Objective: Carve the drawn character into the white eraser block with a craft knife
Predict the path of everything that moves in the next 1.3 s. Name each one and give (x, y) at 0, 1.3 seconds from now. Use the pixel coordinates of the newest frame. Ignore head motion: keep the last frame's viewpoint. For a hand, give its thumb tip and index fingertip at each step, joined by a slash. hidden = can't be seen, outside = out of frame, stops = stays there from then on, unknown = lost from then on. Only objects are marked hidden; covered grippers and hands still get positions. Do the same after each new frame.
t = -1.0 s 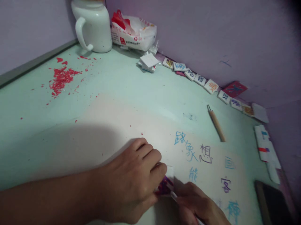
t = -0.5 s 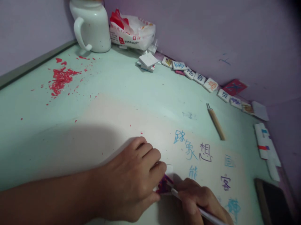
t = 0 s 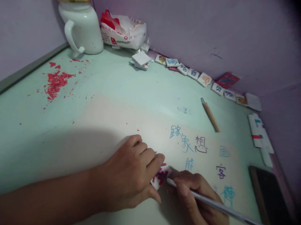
silver craft knife: (212, 202) outside
left hand: (165, 195)/(160, 164) (160, 181)/(157, 165)
right hand: (179, 183)/(176, 195) (182, 195)/(178, 204)

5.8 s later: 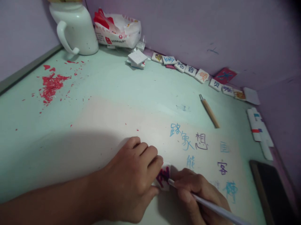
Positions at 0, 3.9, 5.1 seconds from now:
right hand: (178, 188)/(176, 197) (190, 186)/(183, 199) unknown

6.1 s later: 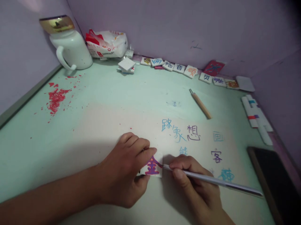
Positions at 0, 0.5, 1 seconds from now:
silver craft knife: (211, 180) (206, 171) (212, 166)
left hand: (143, 171)/(155, 158) (144, 172)/(155, 158) (150, 174)/(157, 155)
right hand: (173, 167)/(169, 174) (177, 162)/(174, 174) (189, 157)/(182, 166)

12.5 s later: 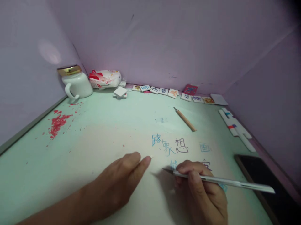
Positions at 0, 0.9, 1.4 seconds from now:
white eraser block with purple character: (145, 172) (145, 182) (145, 182)
silver craft knife: (218, 181) (207, 178) hidden

